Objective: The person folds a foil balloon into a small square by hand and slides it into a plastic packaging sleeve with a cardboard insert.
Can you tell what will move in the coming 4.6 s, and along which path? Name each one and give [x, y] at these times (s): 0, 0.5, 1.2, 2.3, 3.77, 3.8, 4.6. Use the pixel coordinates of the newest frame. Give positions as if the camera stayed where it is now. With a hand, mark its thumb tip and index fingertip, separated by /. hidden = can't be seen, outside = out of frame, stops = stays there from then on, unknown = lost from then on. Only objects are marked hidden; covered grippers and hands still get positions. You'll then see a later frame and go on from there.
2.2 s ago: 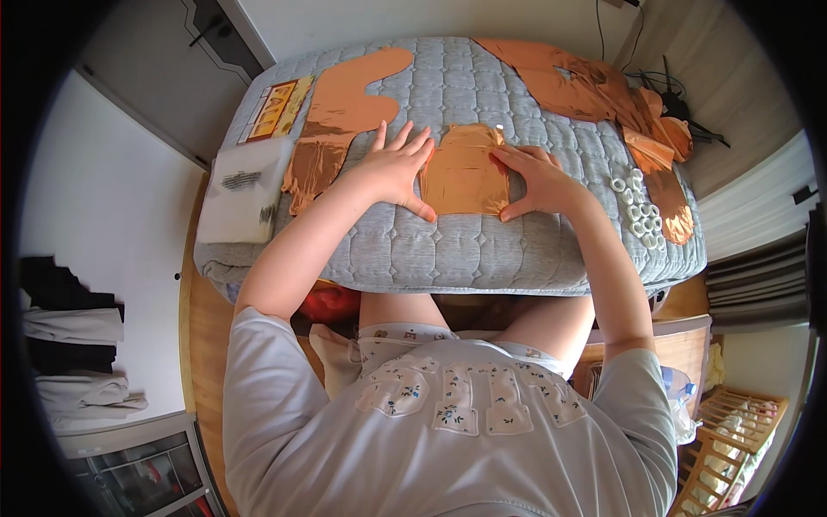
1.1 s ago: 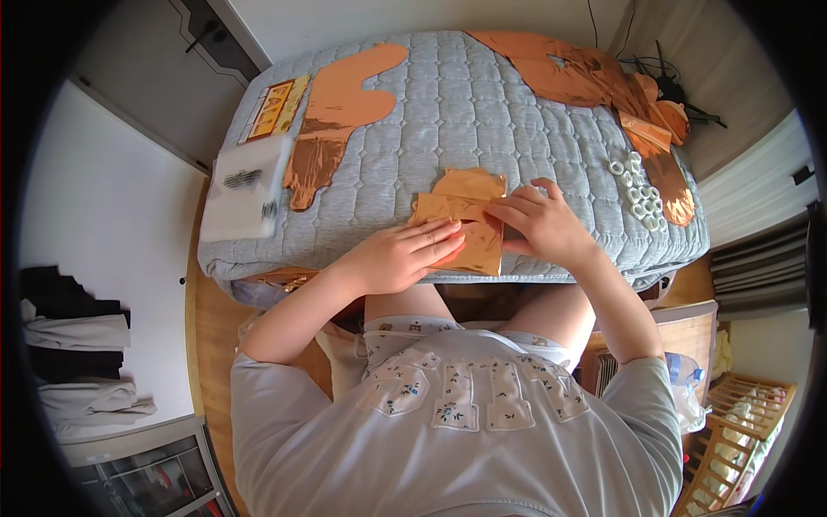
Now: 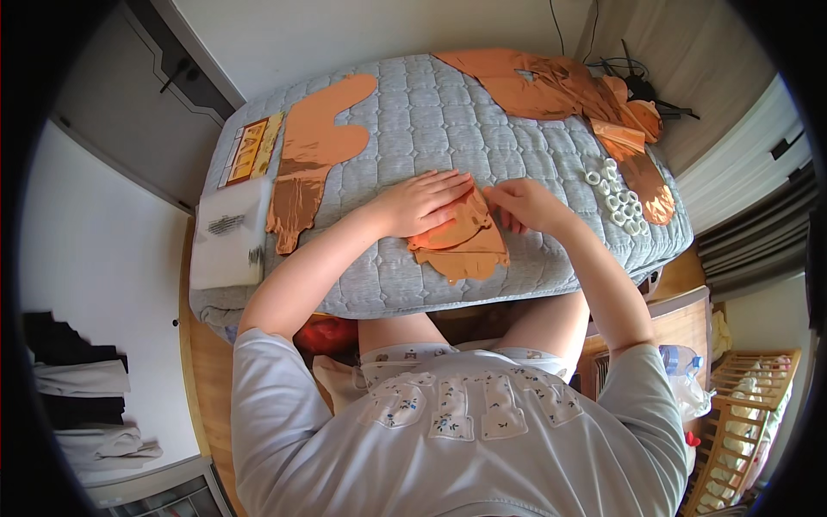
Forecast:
right hand: [486, 198]/[495, 216] [491, 199]/[474, 182] [477, 199]/[465, 186] [483, 203]/[474, 192] [483, 216]/[475, 201] [484, 219]/[474, 202] [486, 239]/[473, 221]

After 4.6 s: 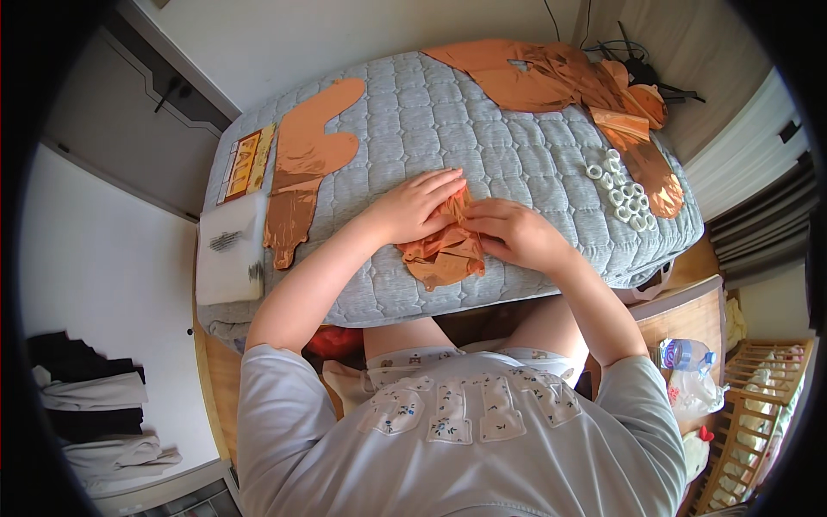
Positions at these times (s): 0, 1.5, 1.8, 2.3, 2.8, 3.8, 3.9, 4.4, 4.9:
copper foil balloon: [445, 242] [448, 225] [452, 233] [451, 232] [464, 227] [465, 233] [462, 234] [465, 229] [458, 230]
left hand: [446, 216]/[465, 180] [439, 203]/[455, 166] [438, 222]/[461, 190] [440, 228]/[451, 191] [459, 231]/[444, 194] [463, 230]/[481, 197] [461, 230]/[480, 197] [464, 228]/[479, 197] [452, 225]/[478, 192]
right hand: [481, 243]/[466, 225] [462, 218]/[467, 200] [460, 217]/[467, 198] [467, 254]/[460, 229] [475, 230]/[472, 218] [486, 247]/[477, 229] [485, 254]/[473, 237] [474, 251]/[470, 242] [466, 228]/[465, 221]

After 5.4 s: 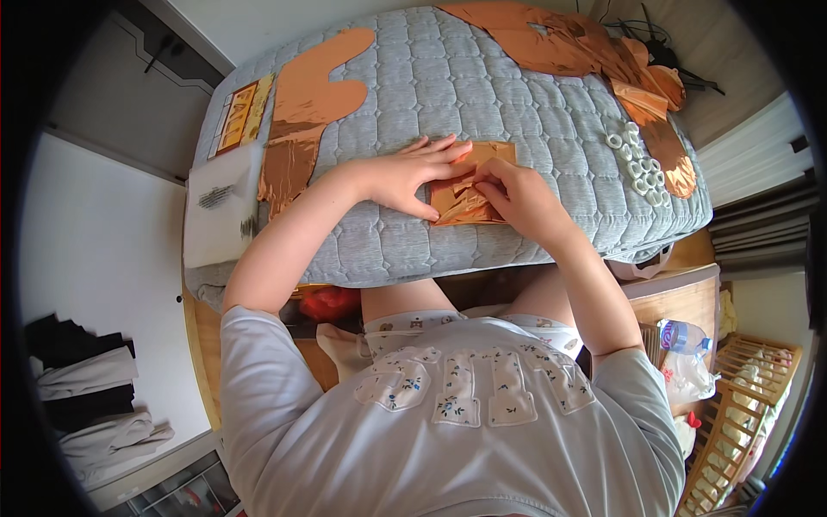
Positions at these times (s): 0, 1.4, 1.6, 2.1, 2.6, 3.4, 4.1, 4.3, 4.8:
copper foil balloon: [470, 185] [471, 184] [472, 183] [473, 201] [480, 224] [715, 203] [582, 97] [557, 99] [490, 130]
printed cardboard insert: [238, 118] [238, 118] [238, 118] [238, 118] [238, 118] [249, 99] [438, 121] [479, 178] [490, 194]
left hand: [426, 213]/[473, 166] [449, 221]/[473, 166] [450, 222]/[474, 166] [447, 239]/[474, 188] [437, 209]/[444, 133] [258, 111]/[249, 121] [354, 120]/[347, 93] [426, 181]/[428, 157] [456, 203]/[440, 171]
right hand: [483, 187]/[482, 179] [486, 188]/[485, 180] [500, 206]/[489, 186] [517, 254]/[487, 209] [509, 246]/[499, 231] [714, 212]/[708, 197] [607, 96]/[597, 99] [590, 96]/[570, 96] [526, 120]/[504, 122]

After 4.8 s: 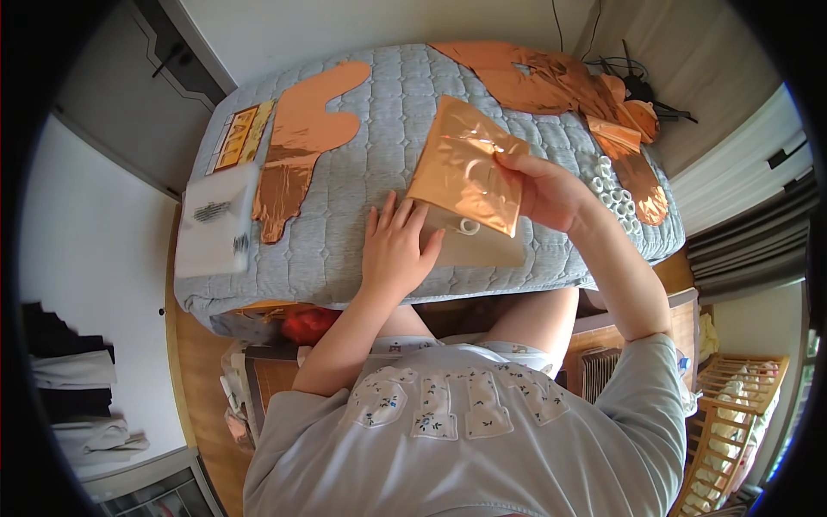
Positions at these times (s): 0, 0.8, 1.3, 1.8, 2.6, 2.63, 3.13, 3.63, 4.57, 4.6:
copper foil balloon: [469, 165] [478, 208] [473, 211] [474, 211] [476, 215] [475, 214] [471, 212] [468, 215] [467, 210] [463, 210]
printed cardboard insert: [468, 225] [465, 208] stops
left hand: [436, 233]/[422, 203] [473, 225]/[461, 178] [468, 222]/[462, 180] [464, 232]/[474, 191] [467, 241]/[479, 198] [466, 241]/[479, 199] [465, 240]/[464, 182] [436, 246]/[434, 171] [198, 236]/[185, 230] [192, 244]/[180, 240]
right hand: [501, 156]/[482, 158] [485, 194]/[494, 174] [481, 221]/[485, 183] [484, 240]/[488, 179] [504, 256]/[492, 178] [501, 254]/[492, 177] [450, 211]/[467, 169] [448, 218]/[460, 181] [444, 224]/[456, 178] [444, 224]/[456, 178]

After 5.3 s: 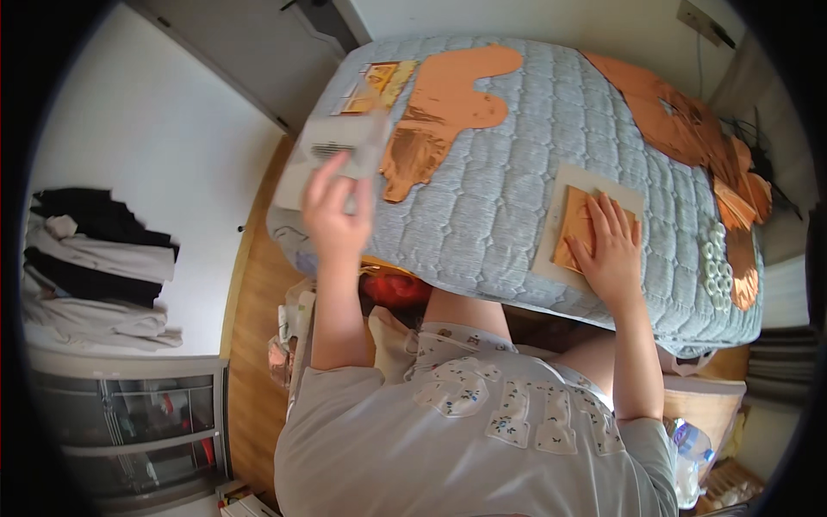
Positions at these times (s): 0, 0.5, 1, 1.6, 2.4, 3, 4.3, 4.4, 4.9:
copper foil balloon: [592, 234] [590, 250] [615, 220] [613, 218] [601, 243] [593, 230] [582, 224] stops
printed cardboard insert: [589, 229] [588, 243] [611, 216] [611, 214] [601, 237] [592, 225] [580, 220] stops
clear plastic sleeve: [344, 160] [491, 223] [486, 219] [504, 233] [525, 222] [522, 209] [517, 213] stops
left hand: [369, 181]/[358, 185] [526, 268]/[534, 227] [541, 255]/[539, 207] [547, 245]/[543, 198] [566, 230]/[554, 183] [556, 214]/[552, 176] [547, 227]/[558, 188] [546, 226]/[558, 188] [553, 229]/[548, 181]
right hand: [576, 238]/[596, 198] [570, 255]/[591, 212] [596, 218]/[622, 191] [595, 213]/[623, 189] [581, 243]/[606, 206] [573, 231]/[595, 196] [570, 221]/[581, 191] stops

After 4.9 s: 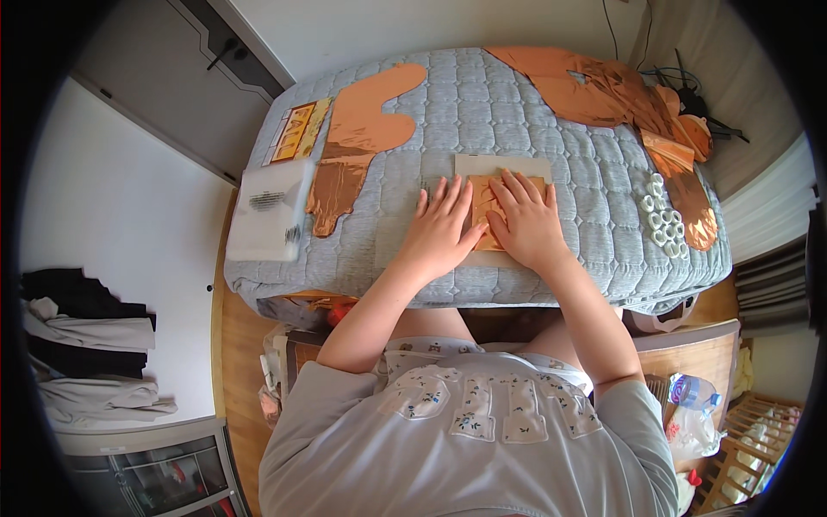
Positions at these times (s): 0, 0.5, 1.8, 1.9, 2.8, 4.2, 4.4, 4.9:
copper foil balloon: [505, 213] [505, 212] [469, 215] [467, 218] [464, 215] [440, 222] [445, 224] [447, 226]
printed cardboard insert: [503, 209] [502, 210] [463, 214] [462, 215] [460, 216] [439, 228] [444, 228] [446, 231]
left hand: [479, 226]/[465, 182] [470, 227]/[471, 180] [461, 237]/[452, 175] [462, 238]/[450, 177] [470, 242]/[455, 181] [468, 231]/[467, 186] [468, 231]/[466, 183] [463, 238]/[476, 196]
right hand: [495, 214]/[499, 182] [494, 214]/[498, 182] [445, 210]/[465, 167] [445, 207]/[467, 165] [486, 228]/[494, 195] [500, 265]/[482, 232] [504, 248]/[492, 226] [493, 251]/[489, 231]

